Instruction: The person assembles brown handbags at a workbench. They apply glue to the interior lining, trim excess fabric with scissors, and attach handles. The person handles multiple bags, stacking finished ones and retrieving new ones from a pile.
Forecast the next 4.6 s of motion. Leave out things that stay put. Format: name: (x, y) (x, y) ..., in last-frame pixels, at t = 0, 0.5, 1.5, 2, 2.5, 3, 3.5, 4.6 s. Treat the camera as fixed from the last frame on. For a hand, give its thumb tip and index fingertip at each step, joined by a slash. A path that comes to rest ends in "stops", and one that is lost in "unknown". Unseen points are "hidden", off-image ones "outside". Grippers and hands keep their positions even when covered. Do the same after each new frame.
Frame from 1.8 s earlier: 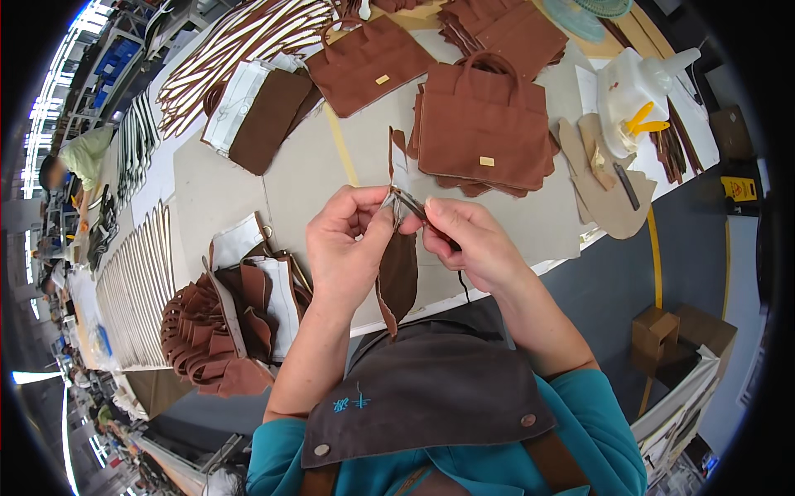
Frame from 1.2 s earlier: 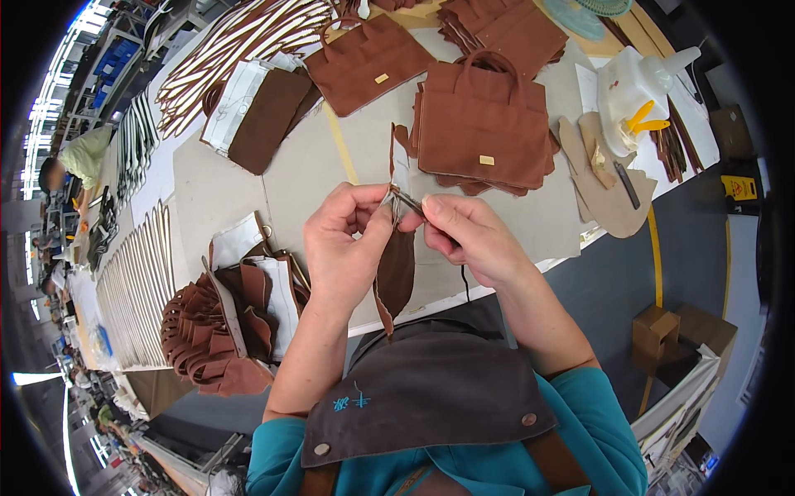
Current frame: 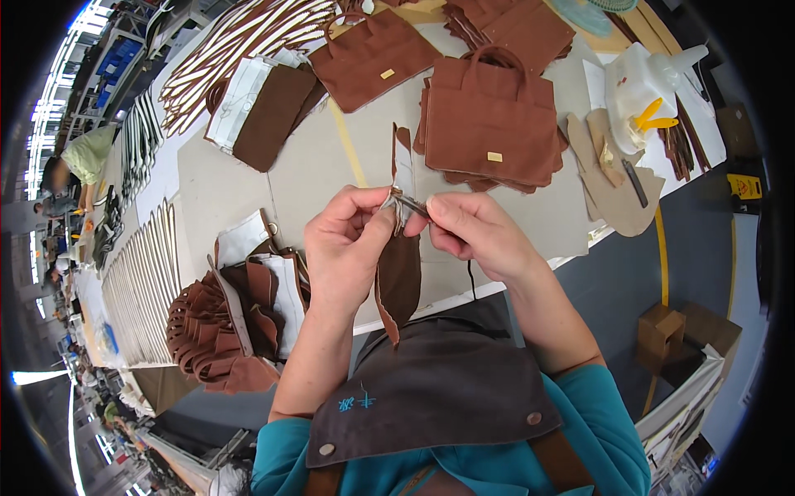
brown leather handbag panel with handle: (400, 246) (404, 244) (407, 249) (406, 249) (416, 241) (421, 241) (422, 234) (427, 242)
red and black thread snips: (420, 210) (420, 209) (435, 225) (449, 206) (442, 193) (438, 193) (445, 189) (450, 199)
left hand: (388, 209)/(395, 194) (393, 212)/(401, 197) (398, 218)/(406, 204) (389, 222)/(394, 210) (406, 217)/(408, 204) (412, 209)/(413, 206) (415, 204)/(414, 200) (421, 213)/(418, 201)
right hand: (433, 197)/(411, 235) (434, 198)/(412, 234) (434, 207)/(426, 242) (450, 193)/(437, 224) (426, 208)/(431, 193) (438, 207)/(442, 198) (442, 201)/(440, 189) (438, 213)/(440, 191)

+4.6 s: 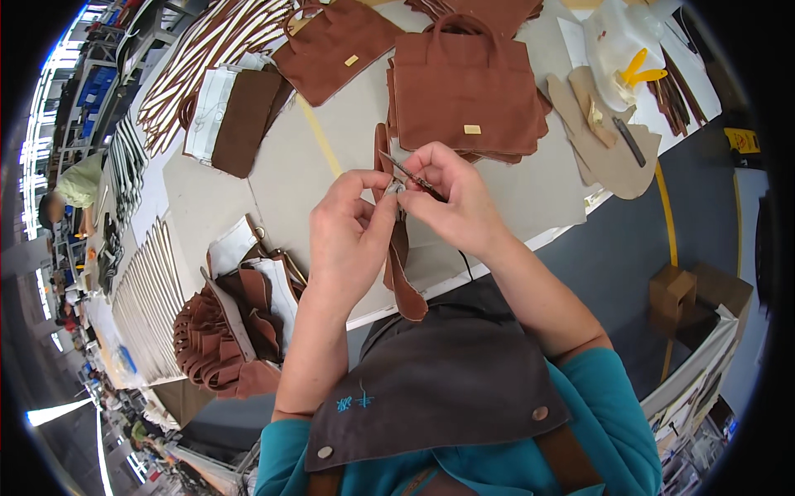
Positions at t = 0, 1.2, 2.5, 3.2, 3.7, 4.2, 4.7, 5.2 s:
brown leather handbag panel with handle: (399, 229) (407, 250) (393, 243) (391, 250) (396, 258) stops
red and black thread snips: (419, 181) (424, 164) (471, 191) (461, 206) (487, 217) (490, 227) (472, 279) (463, 274)
left hand: (388, 200)/(384, 188) (393, 207)/(393, 194) (438, 242)/(428, 226) (433, 245)/(419, 226) (466, 266)/(456, 252) (460, 266)/(456, 258) (444, 273)/(445, 265) (443, 271)/(441, 261)
right hand: (406, 198)/(407, 174) (414, 199)/(422, 179) (449, 213)/(449, 200) (437, 224)/(441, 218) (476, 235)/(477, 239) (469, 238)/(476, 243) (477, 261)/(459, 296) (465, 258)/(453, 290)

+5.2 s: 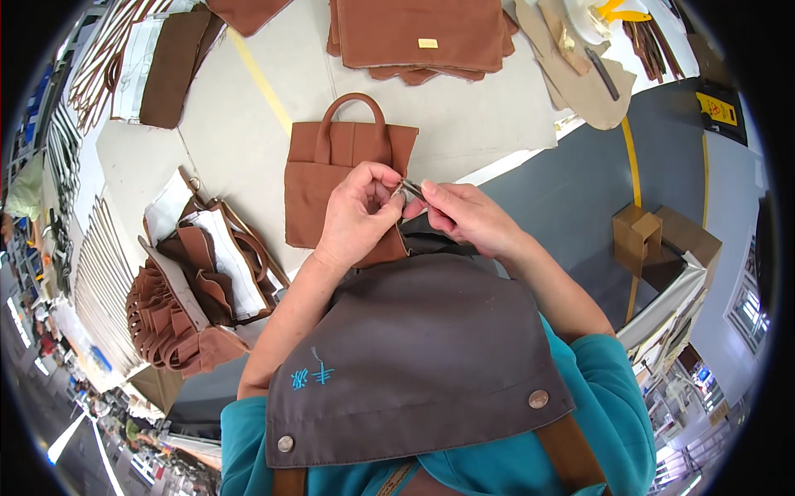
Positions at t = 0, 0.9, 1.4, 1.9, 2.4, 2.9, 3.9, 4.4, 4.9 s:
red and black thread snips: (425, 198) (434, 193) (463, 128) (361, 133) (362, 120) (370, 127) (382, 147) (393, 150) (373, 124)
left hand: (400, 197)/(398, 185) (403, 189)/(400, 182) (387, 178)/(381, 171) (343, 155)/(333, 138) (331, 148)/(329, 142) (340, 142)/(341, 138) (339, 139)/(344, 134) (342, 140)/(347, 137) (339, 137)/(341, 133)
right hand: (427, 179)/(414, 218) (427, 175)/(423, 204) (438, 138)/(435, 150) (356, 150)/(359, 137) (357, 140)/(360, 131) (363, 138)/(365, 127) (388, 125)/(374, 174) (384, 123)/(371, 165) (364, 132)/(361, 125)

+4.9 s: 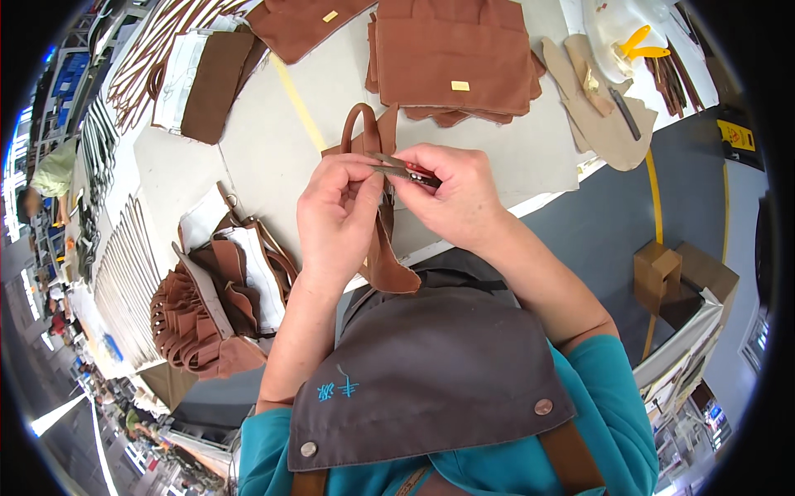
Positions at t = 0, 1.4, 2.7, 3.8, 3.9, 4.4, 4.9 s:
brown leather handbag panel with handle: (383, 217) (377, 210) (371, 178) (379, 153) stops
red and black thread snips: (407, 172) (399, 145) (495, 143) (486, 155) stops
yellow-handled glue brush: hidden hidden (644, 44) (649, 42) (642, 38) (664, 59) (676, 69)
left hand: (375, 179)/(377, 175) (352, 188)/(344, 158) (372, 127)/(371, 118) (356, 160)/(355, 149) (355, 163)/(353, 152) (352, 156)/(352, 145) (355, 155)/(354, 144)
right hand: (398, 177)/(396, 169) (386, 176)/(385, 154) (496, 149)/(498, 130) (616, 49)/(623, 50) (614, 49)/(621, 49) (628, 55)/(629, 51) (635, 62)/(635, 56)

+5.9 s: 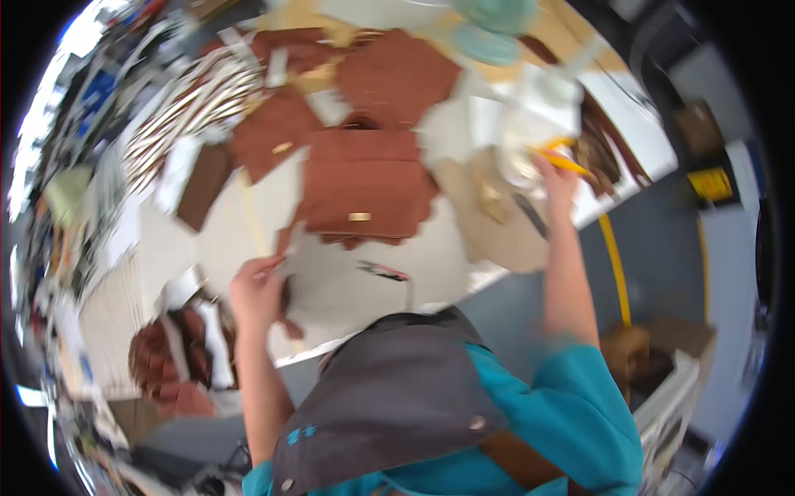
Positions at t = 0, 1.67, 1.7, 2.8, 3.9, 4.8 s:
brown leather handbag panel with handle: (284, 279) (320, 295) (320, 296) (338, 301) (327, 302) (323, 297)
yellow-handled glue brush: (555, 159) (391, 245) (364, 242) (305, 227) (339, 229) (364, 217)
left hand: (273, 276)/(276, 263) (315, 251)/(320, 240) (316, 250)/(320, 240) (328, 253)/(328, 249) (321, 254)/(324, 246) (317, 253)/(321, 244)
right hand: (538, 159)/(543, 156) (440, 209)/(446, 181) (410, 221)/(414, 189) (344, 242)/(316, 211) (361, 184)/(363, 208) (419, 184)/(411, 186)

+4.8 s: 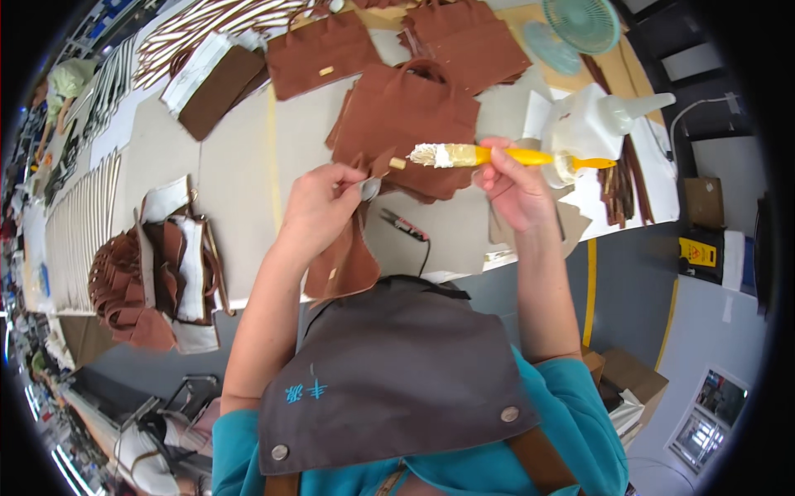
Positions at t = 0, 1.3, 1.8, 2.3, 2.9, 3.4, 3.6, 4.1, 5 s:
brown leather handbag panel with handle: (348, 238) (361, 239) (360, 240) (370, 241) (379, 227) (379, 221) (375, 218) (373, 216) (368, 221)
yellow-handled glue brush: (482, 155) (439, 145) (431, 147) (367, 177) (457, 155) (411, 164) (472, 137) (478, 164) (433, 151)
left hand: (355, 187)/(359, 178) (362, 190)/(358, 165) (361, 190)/(361, 162) (371, 189)/(368, 169) (376, 180)/(365, 158) (378, 182)/(368, 157) (381, 186)/(369, 158) (390, 189)/(381, 157) (319, 245)/(313, 242)
right hand: (499, 146)/(487, 145) (405, 162)/(414, 154) (409, 148)/(412, 155) (375, 191)/(379, 180) (431, 154)/(434, 156) (397, 172)/(399, 165) (451, 137)/(452, 130) (456, 173)/(465, 153) (424, 175)/(419, 148)

